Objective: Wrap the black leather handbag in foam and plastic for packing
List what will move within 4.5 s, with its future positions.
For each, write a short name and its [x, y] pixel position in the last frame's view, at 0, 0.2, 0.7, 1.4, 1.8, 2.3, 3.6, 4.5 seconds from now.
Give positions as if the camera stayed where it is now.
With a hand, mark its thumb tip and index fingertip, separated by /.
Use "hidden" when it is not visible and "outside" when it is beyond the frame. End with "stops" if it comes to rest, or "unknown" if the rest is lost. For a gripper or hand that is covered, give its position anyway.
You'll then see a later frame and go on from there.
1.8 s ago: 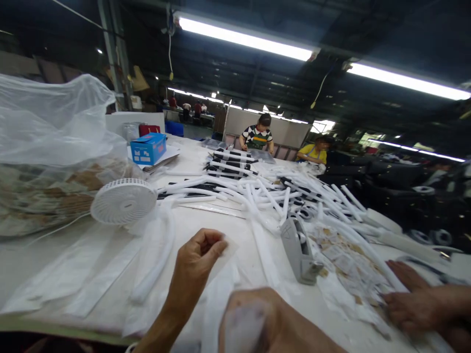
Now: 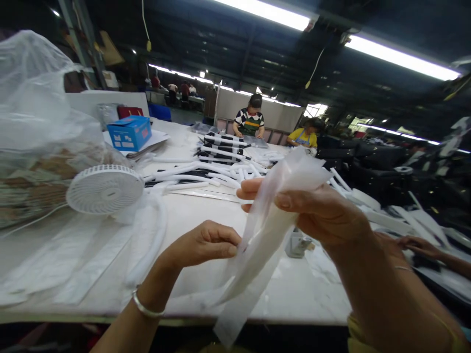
bunch of translucent white plastic sleeves: [263, 240] [263, 244] [283, 244] [282, 257] [284, 234] [279, 235] [241, 237] [245, 228]
left hand: [239, 248]/[246, 255] [238, 253]/[242, 252] [235, 243]/[244, 246] [273, 269]/[304, 253] [286, 297]/[291, 261] [237, 252]/[248, 255] [237, 222]/[243, 233] [228, 231]/[218, 239]
right hand: [279, 195]/[256, 186] [281, 193]/[256, 181] [306, 203]/[273, 185] [296, 193]/[285, 193] [324, 202]/[315, 185] [331, 201]/[315, 189] [253, 204]/[241, 196] [263, 198]/[251, 186]

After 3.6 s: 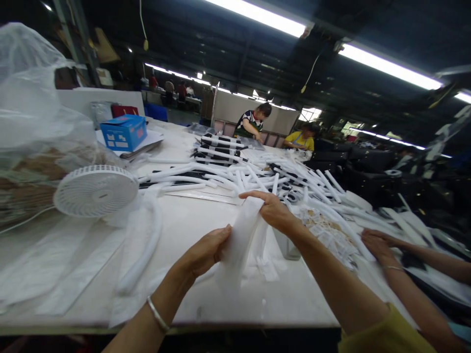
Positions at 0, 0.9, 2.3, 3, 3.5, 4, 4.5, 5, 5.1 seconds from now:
bunch of translucent white plastic sleeves: [239, 240] [242, 231] [222, 230] [226, 231] [229, 235] [230, 238] [240, 236] [243, 250] [243, 252]
left hand: [235, 225]/[241, 236] [226, 234]/[216, 242] [230, 210]/[230, 208] [233, 216]/[237, 216] [232, 221]/[234, 230] [236, 236]/[231, 244] [238, 248]/[232, 253] [233, 226]/[249, 222] [235, 225]/[249, 217]
right hand: [251, 207]/[238, 198] [261, 200]/[249, 188] [242, 208]/[223, 196] [234, 196]/[224, 187] [241, 195]/[236, 187] [255, 211]/[244, 200] [259, 220]/[251, 213] [254, 232]/[242, 226] [254, 231]/[239, 225]

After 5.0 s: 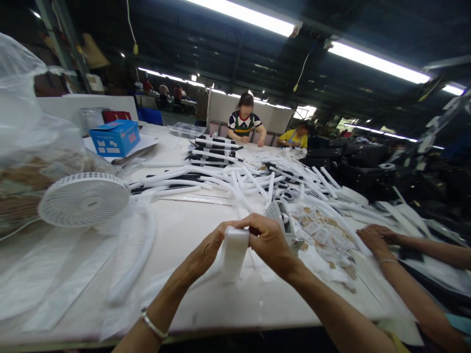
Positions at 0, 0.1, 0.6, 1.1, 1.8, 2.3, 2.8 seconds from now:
bunch of translucent white plastic sleeves: [235, 253] [235, 255] [234, 259] [236, 254] [225, 251] [208, 261] [225, 250]
left hand: [224, 228]/[242, 224] [225, 228]/[241, 219] [216, 224]/[228, 230] [233, 229]/[238, 229] [222, 221]/[223, 225] [221, 220]/[220, 224] [227, 225]/[226, 228]
right hand: [246, 233]/[234, 229] [246, 232]/[231, 228] [243, 222]/[234, 217] [236, 221]/[228, 213] [232, 213]/[229, 212] [229, 211]/[226, 211] [235, 215]/[236, 213]

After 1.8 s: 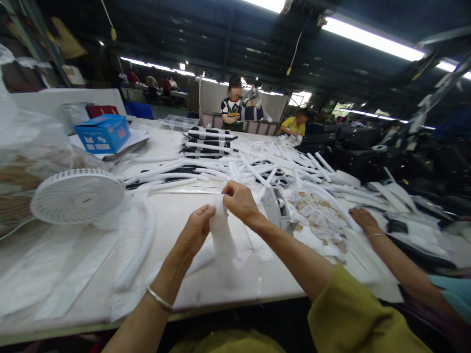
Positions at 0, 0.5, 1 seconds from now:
bunch of translucent white plastic sleeves: [222, 235] [206, 245] [222, 234]

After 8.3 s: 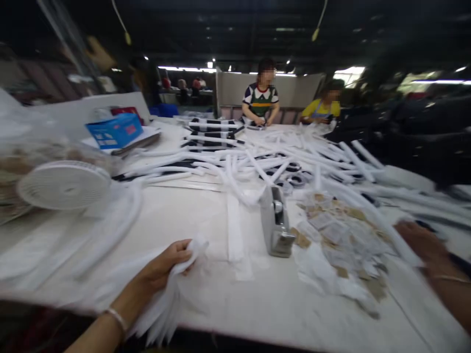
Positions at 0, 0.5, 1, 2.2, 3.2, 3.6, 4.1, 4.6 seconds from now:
bunch of translucent white plastic sleeves: [173, 292] [158, 303] [138, 324] [161, 314] [165, 326] [166, 325] [206, 329] [246, 334]
yellow-handled scissors: hidden hidden hidden [268, 336] [216, 343] [213, 349] [221, 342] [294, 345]
left hand: [195, 250]/[197, 252] [185, 260]/[190, 259] [164, 286]/[171, 282] [187, 278]/[189, 277] [185, 301]/[183, 294] [186, 299]/[182, 295] unknown

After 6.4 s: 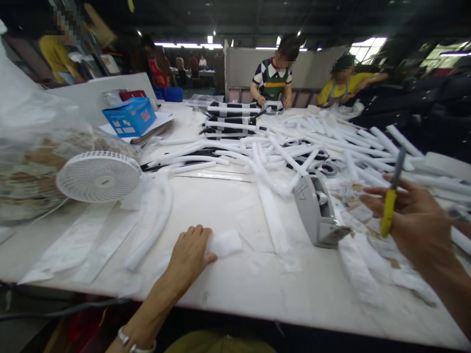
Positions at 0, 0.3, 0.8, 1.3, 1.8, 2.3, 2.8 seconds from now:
yellow-handled scissors: [391, 196] [321, 235] [281, 269] [230, 301] [220, 305] [220, 296] [216, 299]
folded stack of white plastic sleeves: [202, 251] [211, 247] [201, 254] [166, 285] [164, 286] [165, 287] [164, 295]
left hand: [210, 252]/[209, 236] [212, 252]/[211, 243] [215, 255]/[214, 249] [170, 284]/[177, 276] [168, 285]/[176, 277] [165, 291]/[176, 283] [175, 303]/[184, 306]
right hand: [361, 202]/[375, 178] [303, 239]/[307, 212] [274, 288]/[257, 261] [239, 321]/[208, 312] [224, 310]/[201, 313] [225, 296]/[205, 305] [225, 299]/[200, 306]

